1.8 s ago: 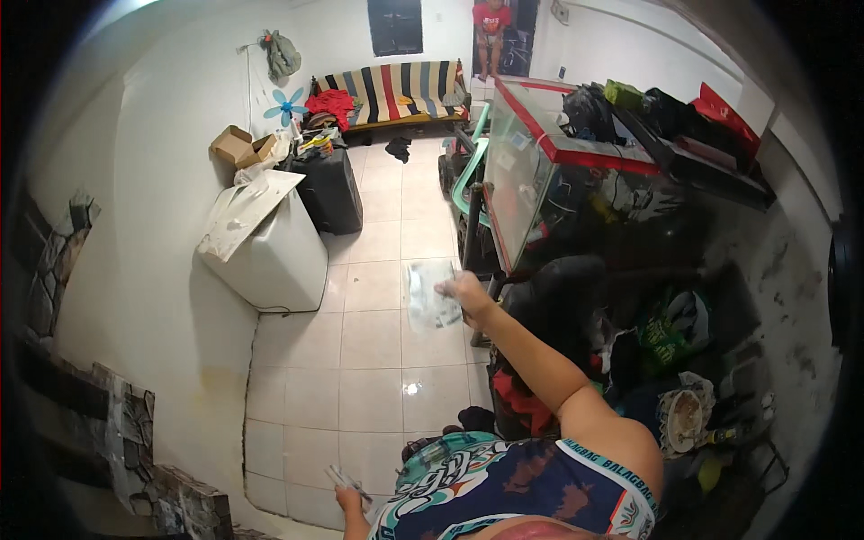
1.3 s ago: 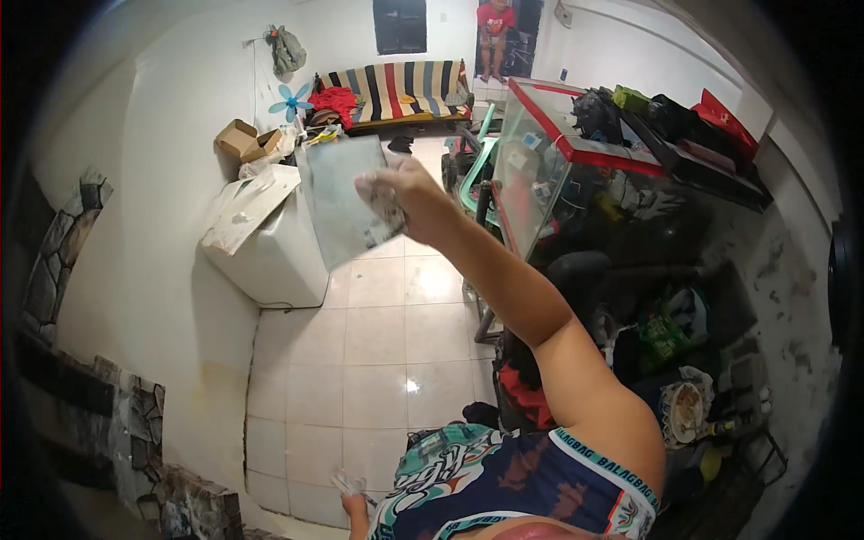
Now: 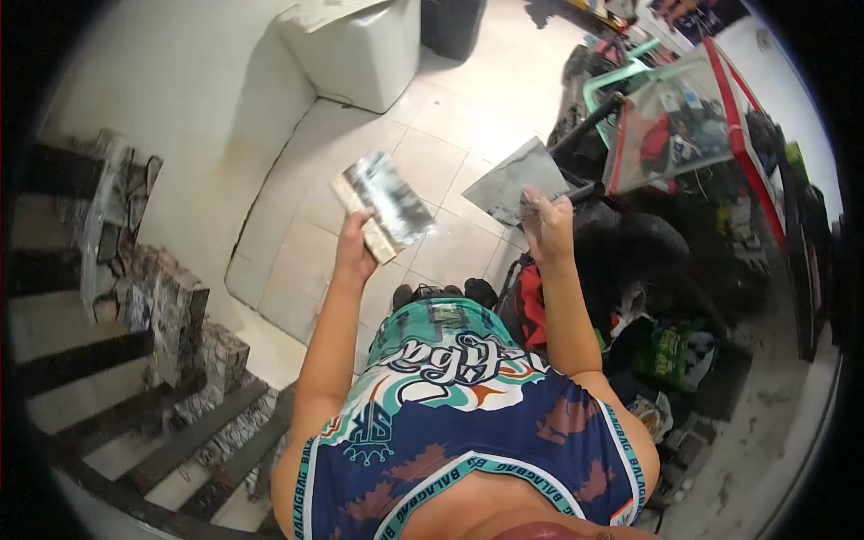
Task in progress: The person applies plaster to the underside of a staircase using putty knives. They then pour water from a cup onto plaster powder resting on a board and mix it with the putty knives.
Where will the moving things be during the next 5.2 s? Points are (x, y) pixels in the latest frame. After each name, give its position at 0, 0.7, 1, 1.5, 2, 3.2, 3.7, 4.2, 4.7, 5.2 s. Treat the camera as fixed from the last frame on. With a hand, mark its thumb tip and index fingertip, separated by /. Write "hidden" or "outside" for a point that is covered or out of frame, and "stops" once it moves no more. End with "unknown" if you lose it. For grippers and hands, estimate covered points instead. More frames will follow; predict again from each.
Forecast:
wide putty knife with wooden handle: (383, 205) (396, 195) (375, 171) (432, 185) (397, 194) (339, 256) (327, 322) (340, 264) (325, 331) (332, 268)
flat metal scraper blade: (517, 185) (464, 214) (515, 187) (494, 189) (528, 161) (544, 327) (532, 316) (529, 306) (523, 303) (534, 261)
left hand: (370, 213)/(372, 197) (391, 203)/(386, 178) (382, 189)/(368, 169) (422, 215)/(423, 197) (395, 223)/(390, 199) (338, 266)/(330, 255) (329, 335)/(322, 332) (334, 270)/(326, 265) (322, 344)/(317, 340) (326, 276)/(324, 274)
right hand: (528, 192)/(527, 181) (485, 227)/(463, 199) (511, 196)/(508, 183) (504, 189)/(503, 179) (548, 173)/(542, 152) (538, 319)/(537, 313) (527, 313)/(529, 297) (522, 297)/(530, 291) (521, 302)/(520, 295) (534, 263)/(528, 253)

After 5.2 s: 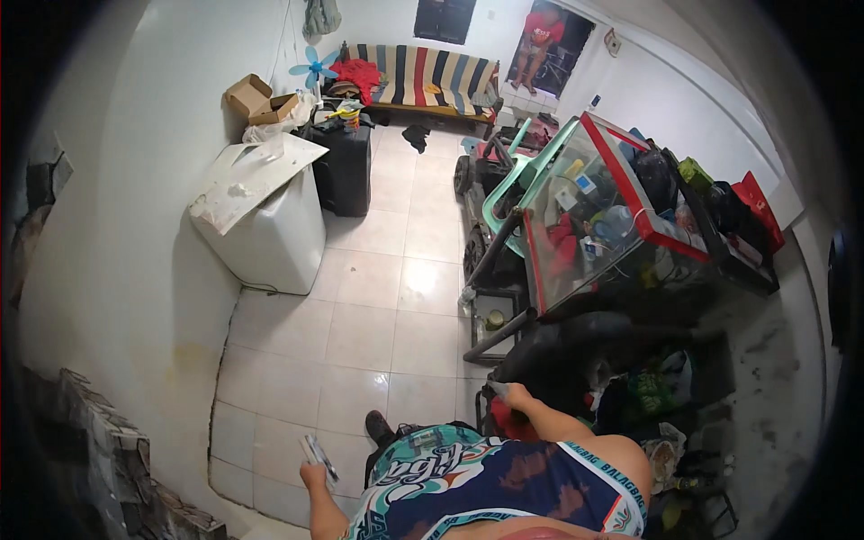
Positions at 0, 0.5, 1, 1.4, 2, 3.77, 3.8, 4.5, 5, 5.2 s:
wide putty knife with wooden handle: (320, 459) (309, 456) (293, 405) (286, 425) (331, 491) outside outside (423, 530) (443, 520) (442, 523)
flat metal scraper blade: (498, 389) (500, 384) (461, 315) (356, 340) (324, 435) (142, 425) (138, 428) (106, 441) (92, 433) (86, 431)
left hand: (317, 468)/(314, 466) (306, 451)/(304, 454) (295, 410)/(288, 408) (295, 431)/(288, 427) (343, 503)/(325, 495) outside outside (426, 534)/(424, 536) (454, 527)/(449, 530) (448, 525)/(445, 530)
right hand: (499, 392)/(490, 385) (503, 388)/(502, 384) (470, 316)/(469, 313) (361, 326)/(352, 324) (327, 433)/(317, 427) (152, 410)/(144, 433) (148, 413)/(141, 437) (113, 427)/(106, 452) (103, 422)/(94, 442) (95, 423)/(85, 440)

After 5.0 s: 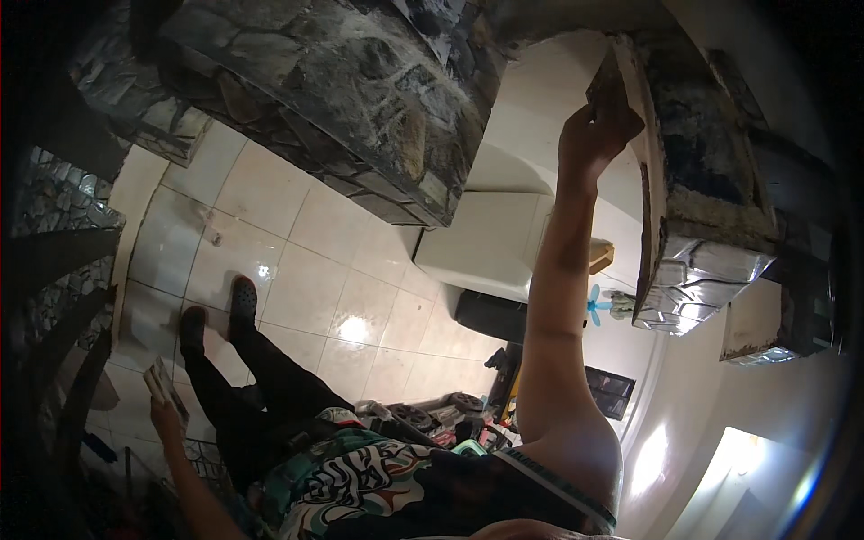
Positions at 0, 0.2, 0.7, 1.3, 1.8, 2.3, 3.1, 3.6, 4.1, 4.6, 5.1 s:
wide putty knife with wooden handle: (166, 390) (164, 390) (163, 382) (159, 388) (163, 381) (165, 381) (162, 372) (163, 382) (153, 372) (166, 378) (170, 376)
flat metal scraper blade: (607, 84) (613, 76) (589, 74) (505, 90) (585, 82) (540, 93) (548, 80) (479, 176) (520, 181) (560, 88) (537, 143)
left hand: (160, 406)/(151, 395) (164, 401)/(152, 391) (158, 394)/(150, 385) (158, 397)/(151, 386) (161, 392)/(155, 382) (163, 391)/(154, 379) (160, 386)/(151, 375) (161, 393)/(157, 385) (150, 384)/(142, 371) (166, 391)/(159, 377) (167, 389)/(162, 377)
right hand: (594, 106)/(601, 73) (600, 93)/(612, 62) (575, 81)/(583, 58) (509, 118)/(506, 97) (575, 105)/(576, 71) (519, 109)/(518, 76) (535, 83)/(535, 63) (479, 186)/(478, 173) (512, 200)/(513, 184) (552, 110)/(530, 79) (529, 155)/(514, 129)

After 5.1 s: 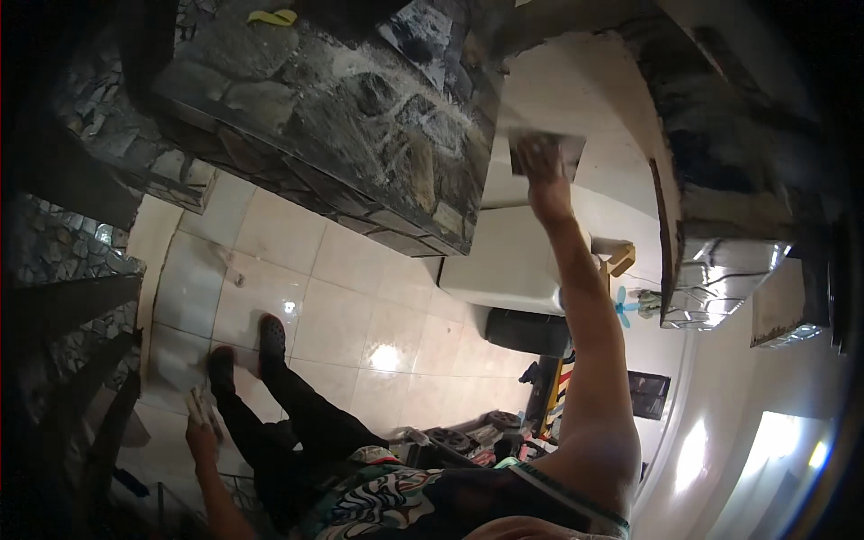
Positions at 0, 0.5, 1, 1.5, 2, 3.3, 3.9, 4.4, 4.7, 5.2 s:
wide putty knife with wooden handle: (204, 413) (205, 405) (200, 422) (159, 405) (152, 320) (189, 414) (182, 398) (181, 410) (185, 397) (160, 424)
flat metal scraper blade: (545, 155) (612, 104) (457, 333) (385, 420) (378, 456) (615, 170) (542, 102) (597, 122) (519, 92) (384, 338)
left hand: (202, 425)/(196, 414) (196, 428)/(191, 415) (199, 435)/(194, 425) (160, 398)/(151, 390) (163, 316)/(156, 304) (184, 425)/(182, 419) (174, 413)/(170, 403) (178, 419)/(174, 412) (180, 412)/(177, 402) (165, 432)/(161, 429)
right hand: (540, 169)/(521, 144) (580, 107)/(586, 76) (448, 244)/(439, 231) (390, 430)/(375, 416) (378, 465)/(379, 457) (600, 183)/(608, 162) (527, 118)/(525, 89) (580, 139)/(591, 112) (505, 117)/(509, 88) (390, 352)/(385, 332)

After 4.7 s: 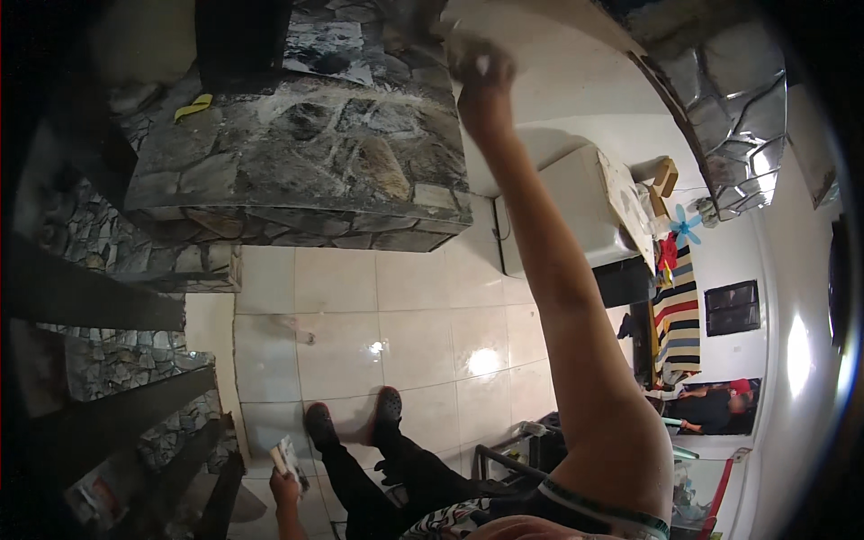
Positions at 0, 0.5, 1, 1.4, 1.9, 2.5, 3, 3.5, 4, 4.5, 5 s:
wide putty knife with wooden handle: (289, 463) (270, 494) (245, 445) (302, 382) (445, 342) (617, 375) (640, 330) (649, 290) (655, 258) (644, 261) (615, 212)
flat metal scraper blade: (473, 57) (464, 347) (498, 448) (508, 479) (624, 440) (618, 447) (660, 364) (653, 331) (649, 323) (644, 284) (666, 247)
left hand: (287, 478)/(282, 470) (276, 499)/(272, 498) (247, 438)/(236, 428) (301, 390)/(294, 375) (450, 345)/(439, 333) (623, 366)/(616, 365) (644, 322)/(639, 324) (652, 285)/(648, 288) (657, 259)/(651, 255) (643, 268)/(641, 268) (616, 221)/(610, 213)
right hand: (474, 87)/(462, 58) (475, 357)/(463, 340) (498, 461)/(495, 454) (504, 480)/(504, 475) (626, 452)/(625, 442) (622, 456)/(622, 444) (654, 375)/(668, 359) (644, 347)/(660, 328) (648, 327)/(645, 323) (648, 289)/(645, 285) (669, 253)/(666, 251)

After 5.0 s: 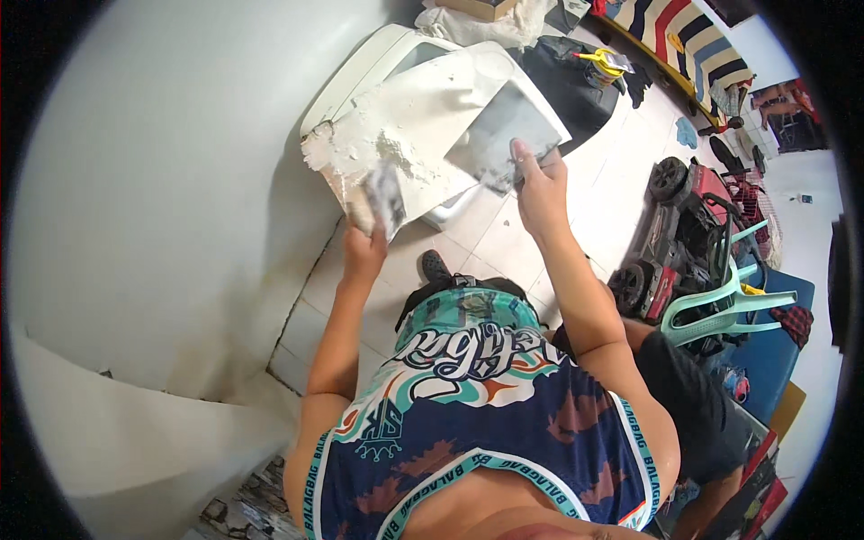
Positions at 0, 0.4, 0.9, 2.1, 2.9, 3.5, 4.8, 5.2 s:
wide putty knife with wooden handle: (377, 201) (337, 201) (345, 224) (344, 215) (346, 214) (346, 219) (359, 205) (353, 215)
flat metal scraper blade: (504, 138) (437, 121) (448, 124) (477, 152) (443, 148) (452, 114) (499, 154) (541, 147)
left hand: (385, 224)/(374, 210) (339, 212)/(326, 206) (349, 235)/(333, 231) (349, 225)/(337, 219) (353, 223)/(339, 217) (351, 227)/(338, 223) (359, 214)/(347, 207) (352, 224)/(340, 218)
right hand: (516, 147)/(511, 139) (449, 135)/(440, 119) (460, 133)/(455, 128) (495, 156)/(475, 153) (459, 149)/(455, 150) (461, 122)/(455, 122) (503, 153)/(506, 151) (548, 143)/(546, 142)

